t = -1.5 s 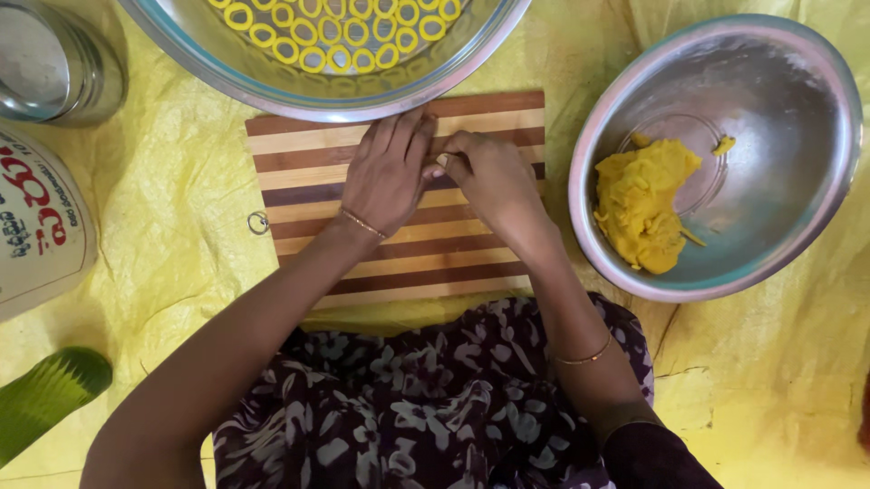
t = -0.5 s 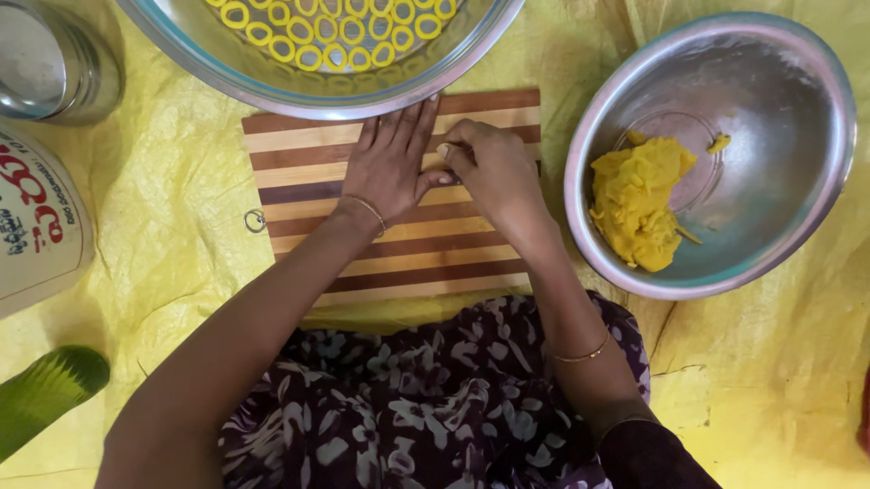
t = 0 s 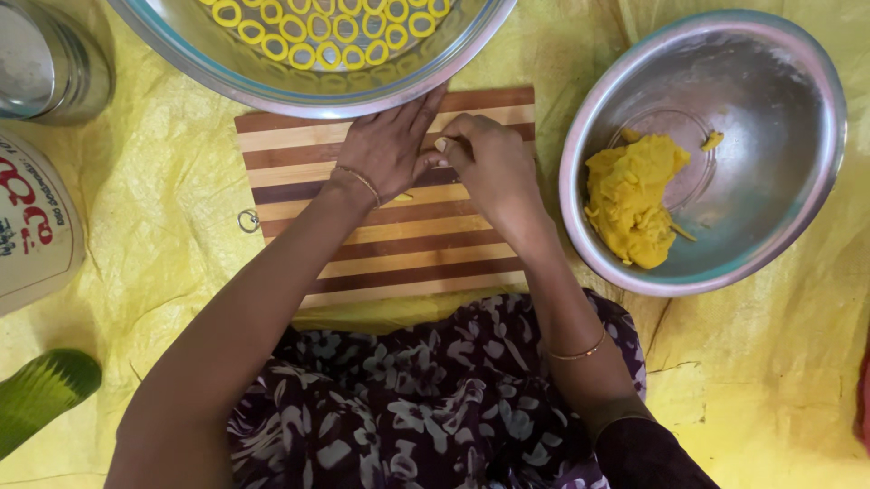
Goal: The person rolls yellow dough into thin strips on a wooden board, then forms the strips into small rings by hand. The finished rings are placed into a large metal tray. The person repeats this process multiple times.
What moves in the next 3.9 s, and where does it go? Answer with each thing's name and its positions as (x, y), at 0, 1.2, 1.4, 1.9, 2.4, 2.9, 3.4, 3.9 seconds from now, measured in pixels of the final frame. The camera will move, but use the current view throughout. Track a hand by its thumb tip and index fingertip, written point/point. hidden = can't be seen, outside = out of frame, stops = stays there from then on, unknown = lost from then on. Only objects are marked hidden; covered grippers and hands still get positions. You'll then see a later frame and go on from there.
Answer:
yellow dough strip / ring: (402, 198) hidden hidden (399, 242) hidden hidden hidden hidden
left hand: (446, 157)/(438, 79) (466, 175)/(452, 95) (469, 238)/(466, 161) (308, 220)/(254, 144) (324, 284)/(304, 239) (308, 273)/(309, 232) stops
right hand: (444, 141)/(449, 137) (471, 120)/(479, 92) (473, 117)/(479, 90) (378, 143)/(414, 82) (354, 207)/(357, 143) (342, 218)/(346, 160) (331, 214)/(328, 157) (336, 166)/(324, 118)

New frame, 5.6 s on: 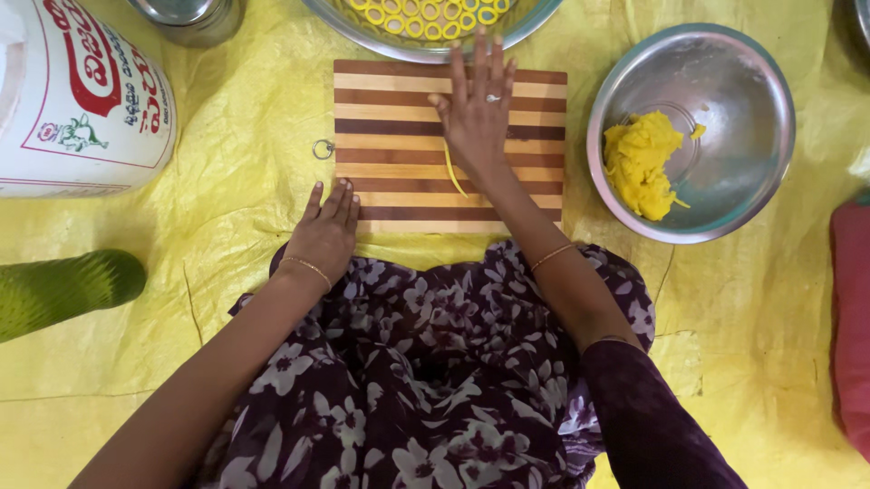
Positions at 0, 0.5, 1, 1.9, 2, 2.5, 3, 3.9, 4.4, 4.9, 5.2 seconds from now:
yellow dough strip / ring: (451, 168) (455, 168) hidden hidden hidden hidden (480, 157) (480, 157) (465, 132) (470, 156) (455, 131)
left hand: (344, 233)/(353, 194) (343, 232)/(352, 195) (343, 231)/(354, 194) (343, 232)/(354, 195) (343, 232)/(353, 194) (345, 232)/(353, 195) (343, 231)/(353, 194) (344, 234)/(352, 194) (358, 230)/(359, 203) (414, 154)/(421, 133) (443, 153)/(453, 149)
right hand: (428, 86)/(455, 34) (422, 112)/(435, 51) (371, 167)/(372, 109) (368, 175)/(360, 123) (410, 137)/(412, 88) (385, 159)/(387, 105) (502, 83)/(529, 33) (497, 92)/(526, 55) (474, 128)/(469, 117) (465, 126)/(460, 118) (468, 105)/(459, 96)

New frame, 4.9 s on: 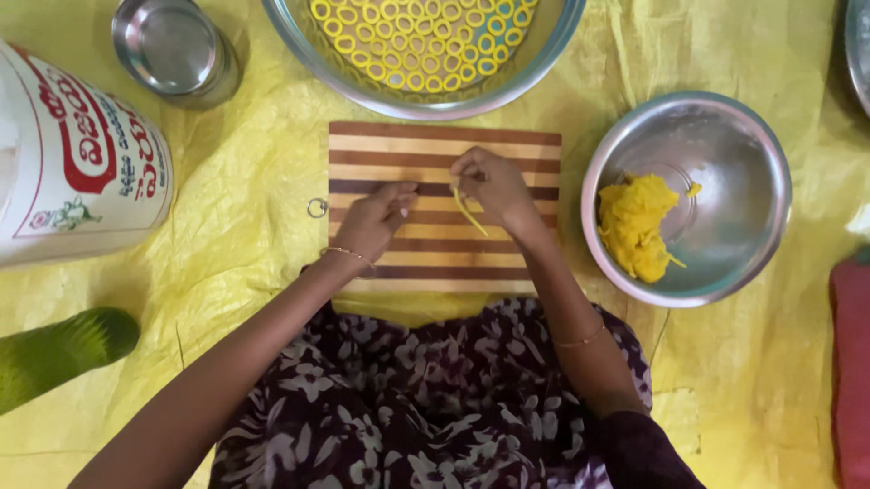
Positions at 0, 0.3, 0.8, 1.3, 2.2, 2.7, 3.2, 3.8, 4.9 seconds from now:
yellow dough strip / ring: (465, 209) (450, 188) (442, 182) (443, 194) (439, 183) (436, 173) (430, 175) stops
left hand: (409, 209)/(416, 188) (438, 205)/(449, 200) (432, 193)/(435, 195) (435, 196)/(436, 188) (432, 183)/(433, 176) (426, 174)/(430, 168) (417, 168)/(426, 166) (418, 173)/(424, 175) (435, 188)/(426, 191)
right hand: (460, 180)/(455, 171) (463, 163)/(454, 154) (466, 168)/(462, 161) (449, 192)/(447, 185) (466, 183)/(467, 167) (440, 191)/(438, 181) (463, 218)/(454, 208) (468, 205)/(456, 198) (468, 204)/(457, 200)

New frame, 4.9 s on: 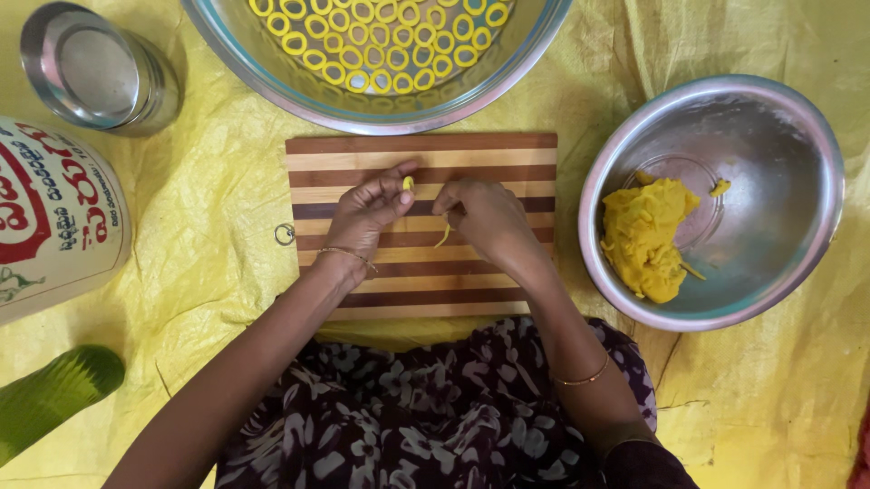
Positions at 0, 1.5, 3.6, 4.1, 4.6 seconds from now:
yellow dough strip / ring: (408, 185) (379, 97) hidden hidden hidden
short yellow dough scrap: (444, 235) (442, 228) (460, 217) (461, 217) (462, 236)
left hand: (414, 198)/(404, 202) (370, 123)/(371, 111) outside outside (412, 22)/outside
right hand: (453, 214)/(441, 209) (438, 202)/(427, 192) (440, 200)/(429, 190) (439, 198)/(428, 189) (445, 189)/(433, 179)

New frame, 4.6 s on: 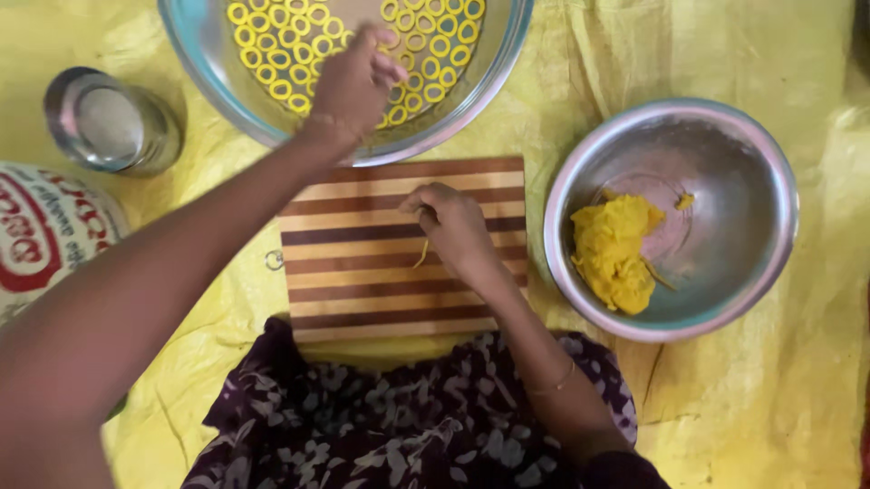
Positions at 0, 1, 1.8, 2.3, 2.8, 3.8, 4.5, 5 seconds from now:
short yellow dough scrap: (423, 254) hidden hidden hidden hidden (417, 287) stops
steel mixing bowl: (672, 220) (672, 220) (672, 220) (672, 220) (672, 220) (674, 197) (677, 218) (672, 208)
large yellow dough lump: (614, 250) (614, 250) (614, 250) (614, 250) (614, 250) (624, 218) (642, 247) (642, 244)
right hand: (422, 213)/(410, 205) (416, 230)/(397, 216) (428, 235)/(408, 215) (425, 238)/(404, 219) (410, 253)/(388, 238) (659, 214)/(677, 195) (544, 172)/(596, 139) (544, 171)/(572, 158)

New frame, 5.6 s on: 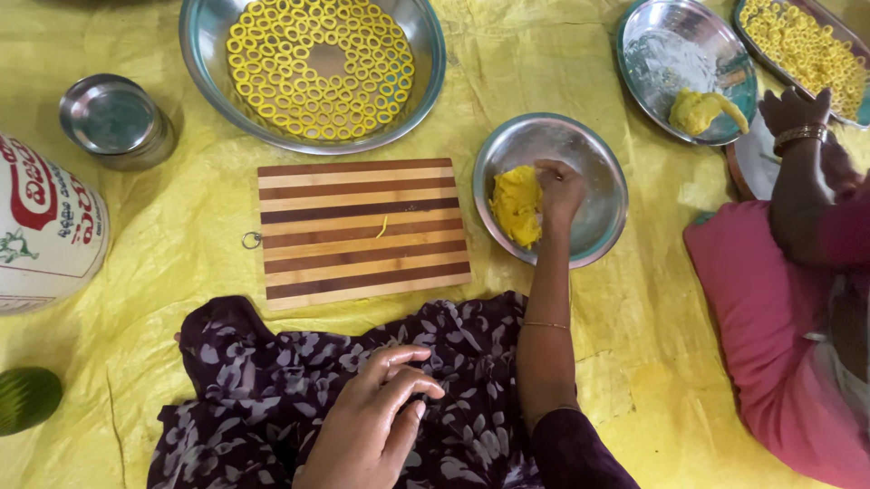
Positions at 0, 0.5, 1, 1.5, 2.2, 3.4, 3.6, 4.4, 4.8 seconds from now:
steel mixing bowl: (549, 190) (549, 190) (549, 189) (551, 197) (540, 206) (529, 184) stops
large yellow dough lump: (517, 204) (509, 204) (514, 205) (526, 189) (518, 190) (506, 162) stops
right hand: (542, 168)/(538, 158) (521, 183)/(522, 177) (513, 200)/(515, 199) (476, 216)/(485, 204) (466, 247)/(480, 197) (504, 198)/(499, 178) (499, 200)/(500, 187) (490, 200)/(499, 179) (497, 193)/(497, 181)

